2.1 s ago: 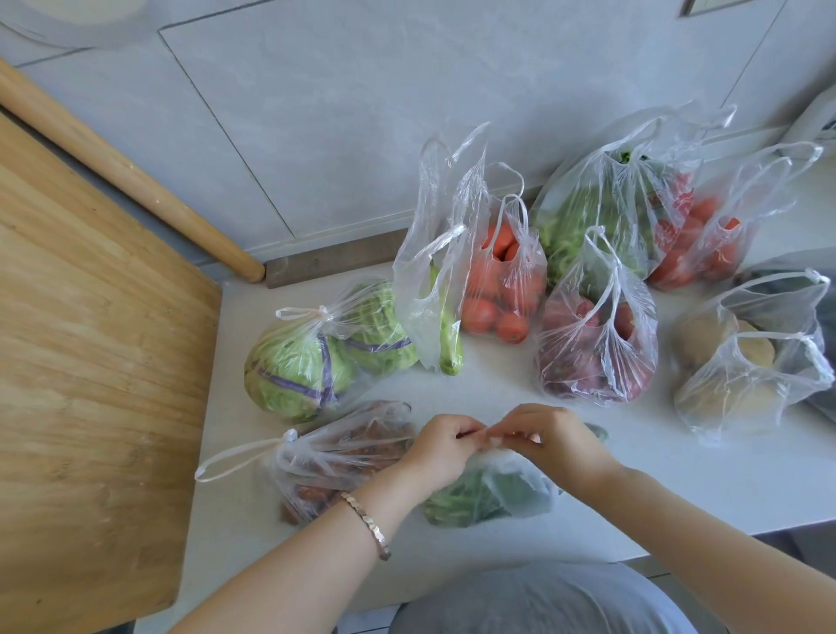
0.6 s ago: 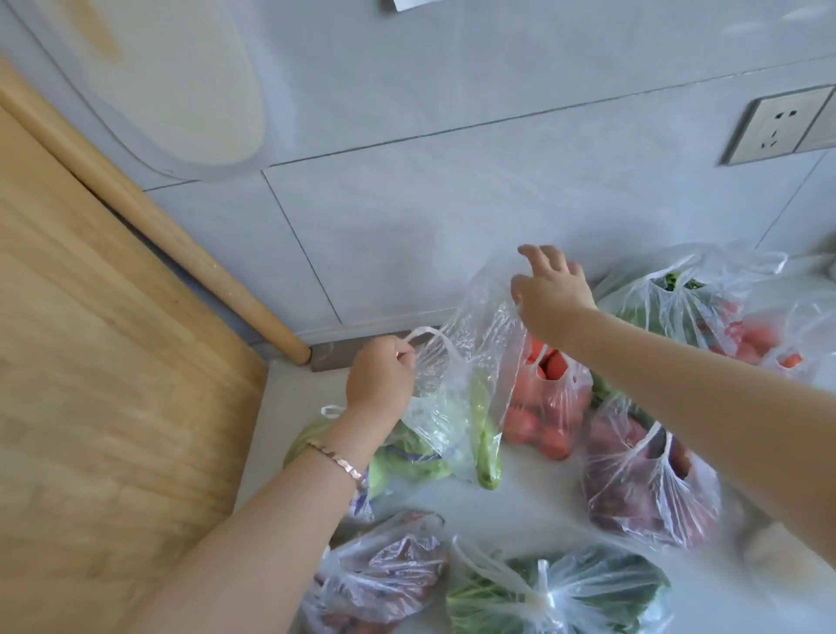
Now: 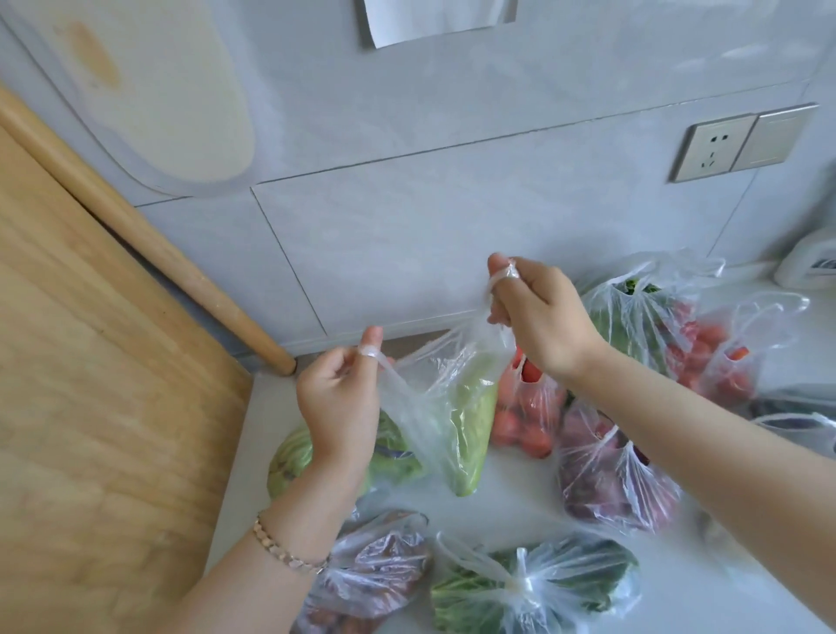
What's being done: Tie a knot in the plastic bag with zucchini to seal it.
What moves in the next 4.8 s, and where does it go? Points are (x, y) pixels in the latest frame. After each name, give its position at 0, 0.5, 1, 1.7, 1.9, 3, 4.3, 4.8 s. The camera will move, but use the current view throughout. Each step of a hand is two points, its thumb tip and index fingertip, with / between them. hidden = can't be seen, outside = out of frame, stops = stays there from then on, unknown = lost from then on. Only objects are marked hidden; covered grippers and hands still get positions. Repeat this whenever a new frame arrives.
clear bag of zucchini: (455, 416) (497, 514) (503, 514) (482, 499) (484, 498) (489, 501) (496, 500) (484, 507)
left hand: (373, 327)/(376, 376) (449, 390)/(457, 370) (504, 461)/(493, 392) (381, 414)/(363, 446) (446, 446)/(424, 472) (474, 506)/(480, 451) (493, 431)/(508, 432) (487, 413)/(478, 446)
right hand: (496, 258)/(509, 305) (507, 314)/(495, 359) (461, 413)/(438, 409) (519, 434)/(529, 438) (537, 427)/(548, 429) (489, 521)/(497, 457) (511, 419)/(492, 408) (468, 457)/(462, 456)

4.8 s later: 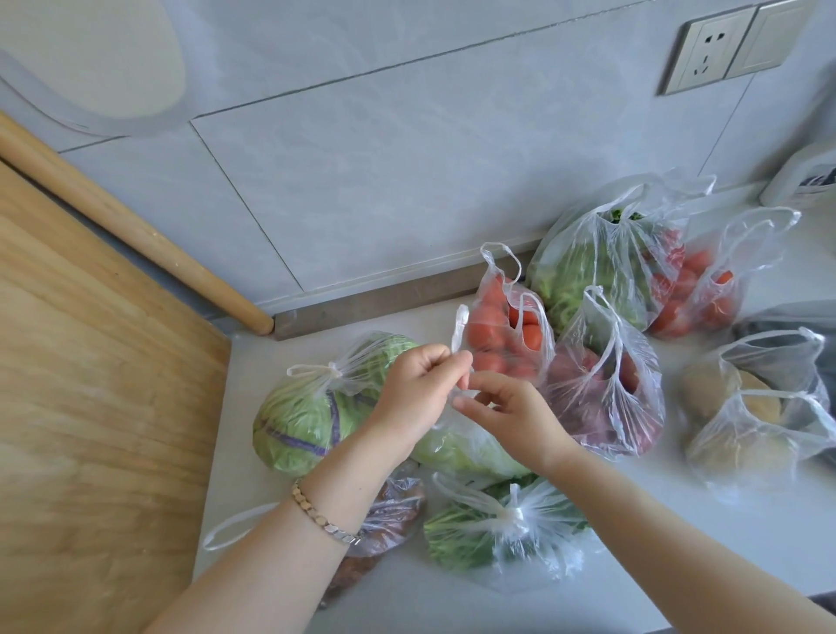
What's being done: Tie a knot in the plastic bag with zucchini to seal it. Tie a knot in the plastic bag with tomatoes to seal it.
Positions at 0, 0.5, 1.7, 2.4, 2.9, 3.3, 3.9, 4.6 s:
left hand: (469, 351)/(460, 384) (412, 340)/(405, 358) (472, 390)/(465, 398) (468, 393)/(464, 403) (471, 394)/(469, 407) (462, 399)/(467, 411) (438, 384)/(444, 394) (482, 270)/(498, 238)
right hand: (452, 397)/(445, 396) (463, 359)/(465, 387) (464, 379)/(468, 380) (467, 397)/(458, 391) (472, 408)/(468, 406) (468, 418)/(446, 409) (476, 423)/(477, 422) (519, 322)/(536, 326)

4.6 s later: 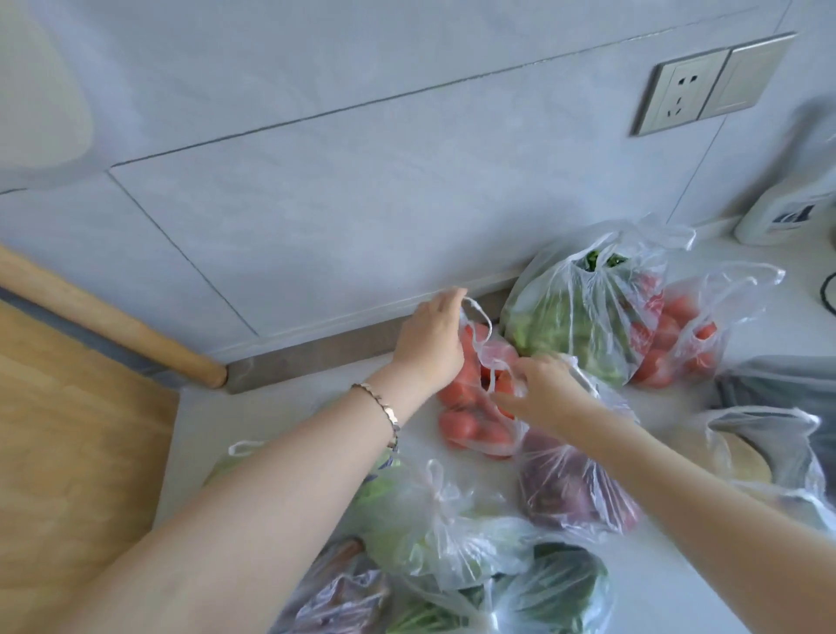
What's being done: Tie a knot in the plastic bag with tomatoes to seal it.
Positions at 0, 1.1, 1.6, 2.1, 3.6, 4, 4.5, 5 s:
clear bag of tomatoes: (479, 392) (452, 399) (456, 394) stops
left hand: (449, 332)/(466, 293) (393, 327)/(409, 329) (463, 369)/(473, 321) (416, 383)/(393, 400) (452, 341)/(460, 353) (445, 355)/(453, 372) (477, 333)/(467, 337) (434, 381)/(432, 387)
right hand: (491, 392)/(509, 395) (498, 310)/(504, 309) (455, 355)/(451, 317) (497, 377)/(502, 378) (461, 358)/(451, 370) (458, 374)/(455, 392) (460, 378)/(468, 392) (466, 368)/(463, 376)

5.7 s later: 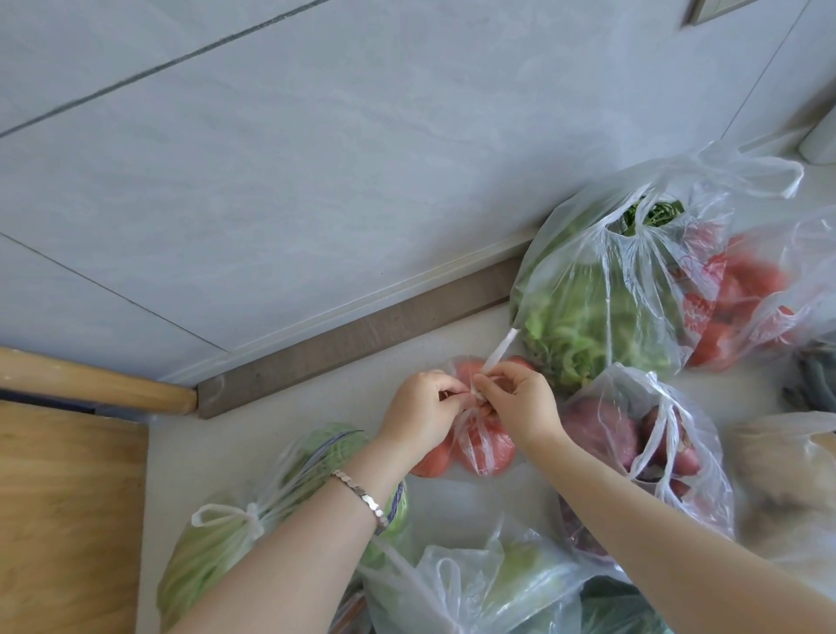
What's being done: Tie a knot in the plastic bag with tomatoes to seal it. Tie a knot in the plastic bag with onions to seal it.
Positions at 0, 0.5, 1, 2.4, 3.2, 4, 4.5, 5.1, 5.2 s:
clear bag of red onions: (643, 464) (643, 464) (643, 464) (643, 464) (654, 520) (733, 533) (741, 571) (671, 515) (674, 515)
left hand: (472, 394)/(473, 394) (468, 391)/(474, 393) (465, 390)/(462, 397) (443, 401)/(445, 392) (670, 496)/(657, 479) (571, 443)/(623, 452) (753, 530)/(723, 411) (653, 517)/(648, 567) (654, 512)/(675, 563)
right hand: (474, 377)/(472, 381) (476, 398)/(467, 395) (477, 401)/(472, 397) (496, 436)/(482, 402) (659, 401)/(657, 396) outside (756, 530)/(726, 512) (693, 435)/(718, 437) (683, 432)/(705, 431)

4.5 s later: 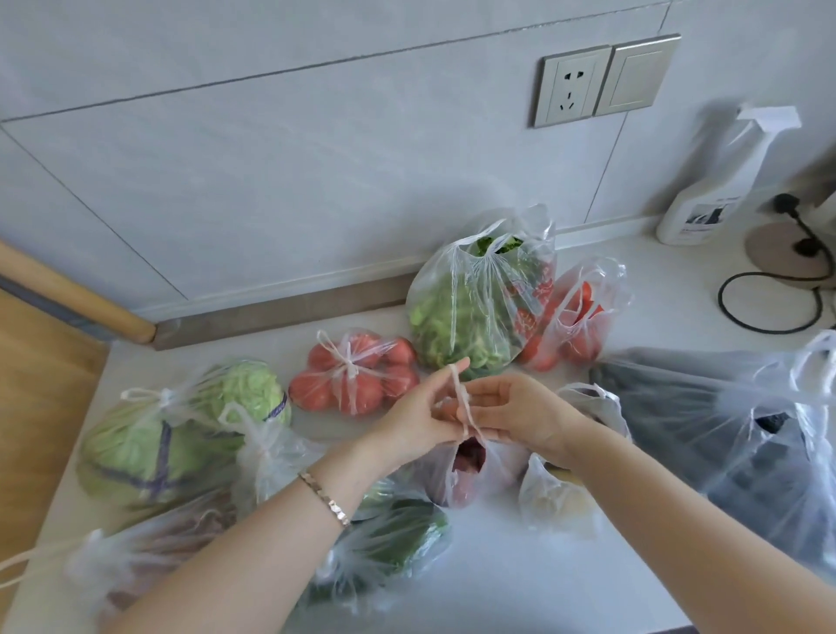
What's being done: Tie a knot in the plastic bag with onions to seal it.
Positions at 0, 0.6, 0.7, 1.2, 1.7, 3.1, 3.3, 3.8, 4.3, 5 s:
left hand: (469, 433)/(474, 361) (421, 425)/(402, 448) (418, 417)/(406, 435) (441, 410)/(440, 403) (478, 403)/(477, 413) (459, 387)/(451, 389) (484, 371)/(472, 377) (442, 397)/(443, 396) (468, 404)/(469, 402) (468, 403)/(467, 404)
right hand: (452, 417)/(440, 406) (498, 405)/(505, 402) (495, 403)/(501, 399) (508, 383)/(504, 389) (496, 373)/(492, 360) (457, 402)/(456, 419) (449, 398)/(467, 416) (468, 396)/(464, 396) (465, 398)/(463, 395) (466, 398)/(469, 391)

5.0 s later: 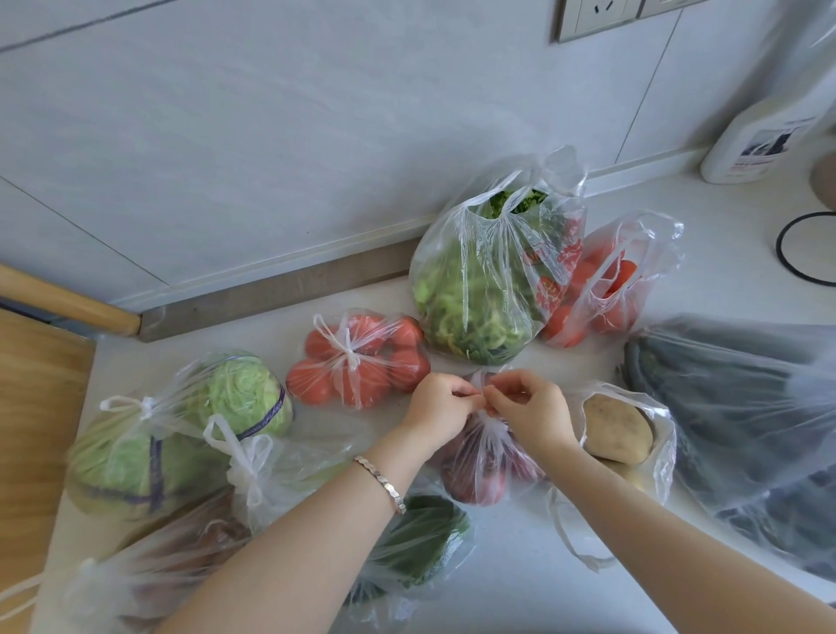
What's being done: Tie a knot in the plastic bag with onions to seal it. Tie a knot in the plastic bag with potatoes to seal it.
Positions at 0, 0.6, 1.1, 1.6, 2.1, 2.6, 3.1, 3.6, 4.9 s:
clear bag of red onions: (489, 451) (487, 451) (491, 449) (489, 451) (484, 451) (485, 451) (483, 452) (477, 434) (477, 434)
clear bag of potatoes: (617, 457) (617, 457) (617, 457) (617, 457) (617, 457) (617, 457) (617, 457) (626, 464) (576, 584)
left hand: (487, 394)/(485, 394) (482, 400)/(477, 409) (471, 390)/(475, 394) (477, 404)/(482, 404) (471, 418)/(479, 420) (465, 412)/(471, 421) (439, 397)/(452, 403) (585, 530)/(567, 510) (587, 524)/(586, 504)
right hand: (485, 389)/(488, 381) (483, 406)/(477, 403) (482, 408)/(492, 406) (483, 415)/(462, 402) (487, 416)/(472, 416) (488, 440)/(487, 443) (477, 427)/(471, 426) (620, 421)/(660, 443) (571, 516)/(604, 535)

